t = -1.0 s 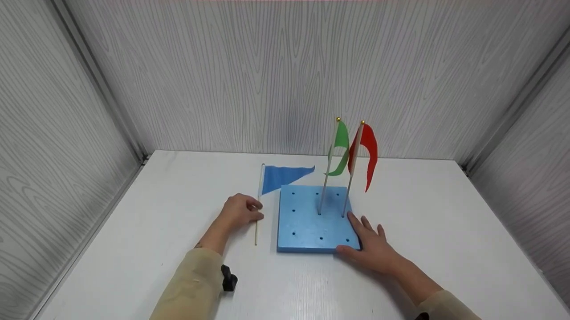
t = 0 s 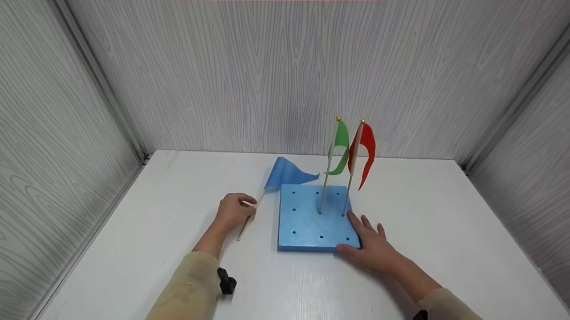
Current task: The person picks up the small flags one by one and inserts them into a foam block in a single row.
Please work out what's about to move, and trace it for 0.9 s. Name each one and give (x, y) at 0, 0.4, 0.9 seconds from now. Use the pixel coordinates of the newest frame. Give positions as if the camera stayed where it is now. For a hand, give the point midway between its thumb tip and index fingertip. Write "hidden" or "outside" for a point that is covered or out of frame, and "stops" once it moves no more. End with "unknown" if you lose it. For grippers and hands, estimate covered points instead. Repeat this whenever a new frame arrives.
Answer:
small blue flag: (270, 185) (258, 178) (261, 164)
left hand: (251, 202) (247, 200) (259, 191)

